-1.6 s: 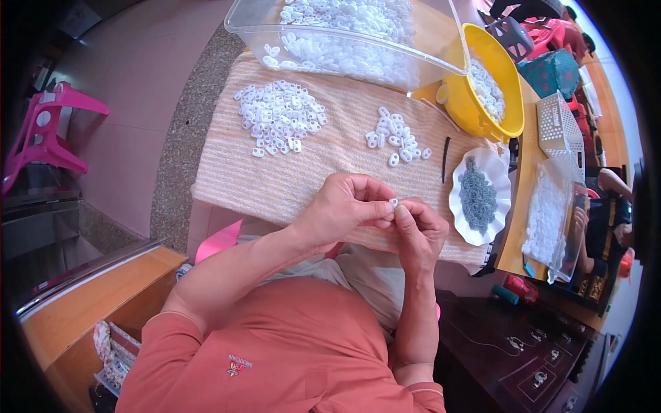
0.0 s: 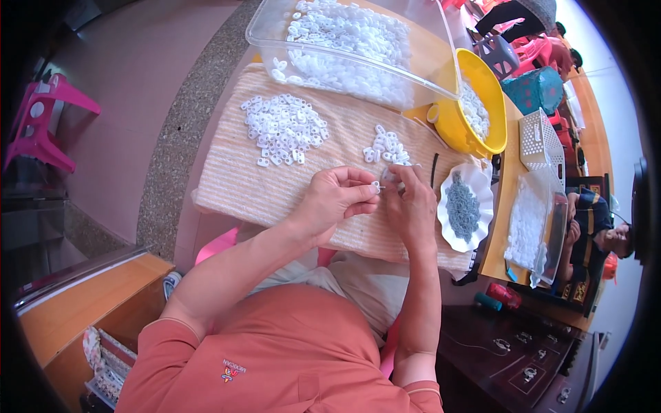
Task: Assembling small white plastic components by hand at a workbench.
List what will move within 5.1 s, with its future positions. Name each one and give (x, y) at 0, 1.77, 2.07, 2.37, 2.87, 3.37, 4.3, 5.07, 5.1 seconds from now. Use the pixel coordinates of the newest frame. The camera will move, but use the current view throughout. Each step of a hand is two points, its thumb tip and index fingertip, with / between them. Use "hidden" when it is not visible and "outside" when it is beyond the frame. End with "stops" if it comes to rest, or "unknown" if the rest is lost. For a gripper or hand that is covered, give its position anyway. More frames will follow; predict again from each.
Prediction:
small white plastic insert: (375, 187) hidden (375, 187) (376, 187) (376, 186) (377, 190) (378, 197) stops
white oval plastic shell: (388, 176) (389, 192) (391, 192) (392, 191) (394, 190) (396, 194) (391, 199) stops
right hand: (392, 182)/(397, 170) (392, 197)/(392, 186) (394, 199)/(396, 187) (404, 202)/(403, 190) (398, 199)/(397, 187) (396, 202)/(399, 186) (388, 213)/(388, 192) stops

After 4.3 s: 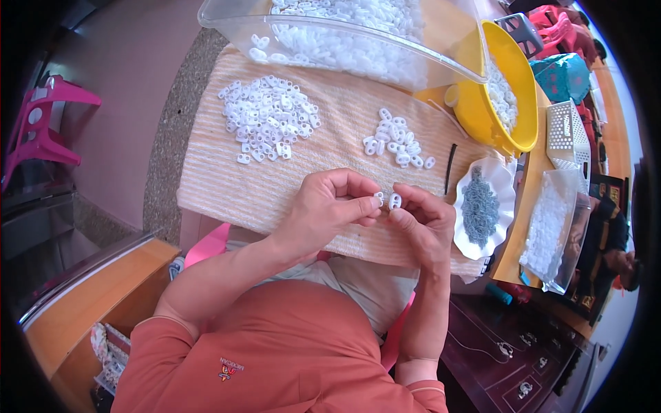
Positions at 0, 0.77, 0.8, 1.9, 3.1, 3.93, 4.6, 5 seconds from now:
small white plastic insert: (379, 198) (381, 202) (381, 202) (390, 211) (389, 215) (417, 202) (493, 234) (500, 268)
white oval plastic shell: (395, 201) (391, 204) (391, 204) (397, 212) (393, 218) (419, 202) (493, 234) (500, 268)
left hand: (376, 201)/(377, 191) (378, 205)/(380, 194) (378, 205)/(380, 195) (381, 211)/(386, 202) (383, 216)/(380, 213) (385, 198)/(385, 200) (384, 195)/(382, 196) (387, 201)/(384, 202)
right hand: (392, 214)/(394, 188) (388, 216)/(390, 191) (388, 217)/(390, 191) (391, 224)/(395, 195) (383, 228)/(383, 202) (410, 205)/(414, 198) (494, 235)/(494, 229) (500, 269)/(500, 263)

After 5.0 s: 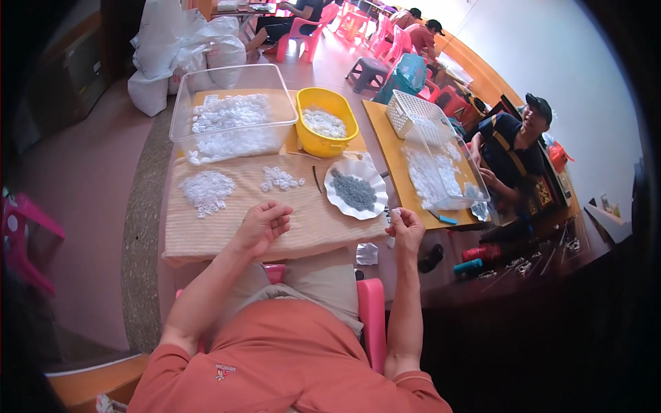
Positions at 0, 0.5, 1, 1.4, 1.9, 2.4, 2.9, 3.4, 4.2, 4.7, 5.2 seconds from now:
small white plastic insert: (395, 213) (379, 216) (352, 223) (345, 228) (347, 182) hidden hidden hidden hidden hidden hidden
white oval plastic shell: (395, 213) (379, 216) (352, 223) (345, 228) (347, 182) hidden hidden hidden hidden hidden hidden
right hand: (393, 211)/(394, 211) (377, 217)/(378, 216) (350, 225)/(350, 217) (341, 229)/(343, 222) (344, 185)/(344, 178) (339, 122)/(342, 116) (310, 183)/(309, 176) (293, 190)/(293, 186) (293, 189)/(292, 186) (283, 200)/(285, 206) (308, 211)/(308, 207)

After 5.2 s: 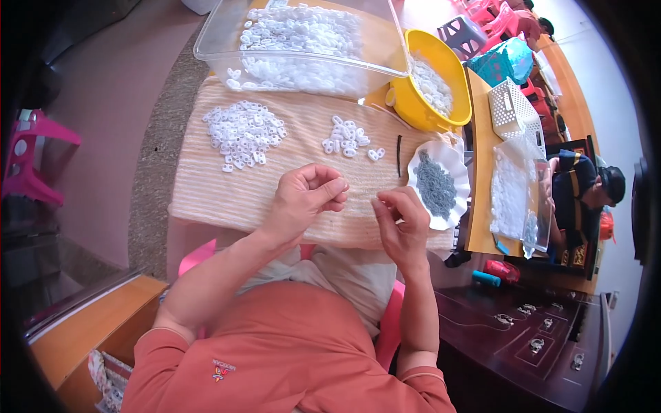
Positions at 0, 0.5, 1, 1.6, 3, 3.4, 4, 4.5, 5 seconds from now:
left hand: (341, 181)/(342, 179) (346, 190)/(344, 187) (346, 193)/(343, 191) (346, 197)/(351, 189) (348, 200)/(347, 197) (350, 197)/(349, 194) (364, 200)/(365, 198) (357, 202)/(360, 199) (365, 213)/(374, 216)
right hand: (379, 202)/(383, 197) (427, 189)/(429, 184) (423, 178)/(422, 175) (423, 189)/(420, 188) (412, 205)/(417, 197) (417, 202)/(421, 198) (437, 198)/(436, 196) (430, 190)/(429, 193) (372, 207)/(370, 206)

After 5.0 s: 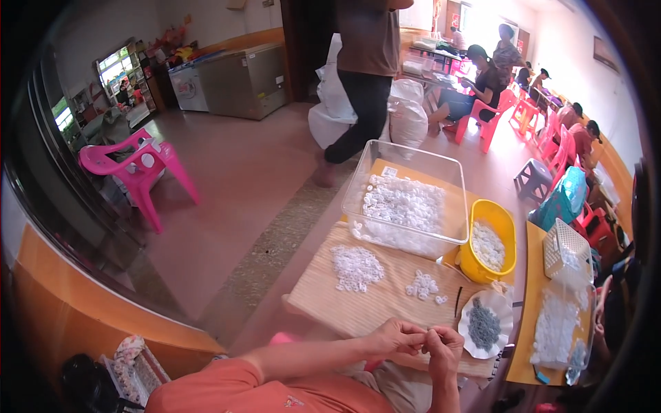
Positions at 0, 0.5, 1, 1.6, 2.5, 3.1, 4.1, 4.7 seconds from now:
left hand: (423, 335)/(429, 340) (421, 333)/(426, 337) (419, 332)/(421, 336) (418, 333)/(420, 335) (416, 330)/(417, 333) (418, 332)/(419, 333) (414, 330)/(418, 332) (414, 326)/(419, 323)
right hand: (429, 332)/(428, 332) (432, 331)/(427, 331) (428, 332)/(423, 332) (426, 334)/(422, 336) (465, 328)/(465, 328) (423, 332)/(421, 332) (426, 332)/(424, 329) (428, 332)/(426, 329)

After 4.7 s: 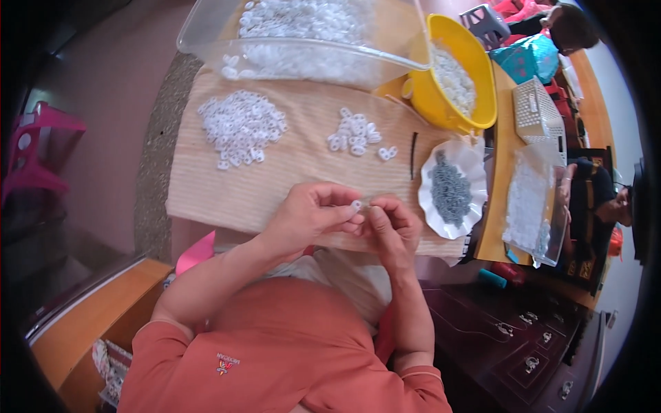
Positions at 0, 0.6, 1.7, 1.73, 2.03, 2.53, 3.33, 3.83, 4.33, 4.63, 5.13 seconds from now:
white oval plastic shell: (384, 154) (384, 154) (384, 154) (384, 154) (384, 154) (384, 154) (384, 154) (384, 154) (386, 174) (379, 178) (370, 182)
right hand: (373, 208)/(370, 203) (365, 215)/(364, 211) (367, 217)/(364, 213) (367, 217)/(364, 213) (367, 217)/(364, 216) (365, 217)/(361, 216) (373, 211)/(372, 197) (395, 166)/(398, 155) (376, 173)/(381, 164) (377, 181)/(381, 173) (379, 187)/(380, 179)

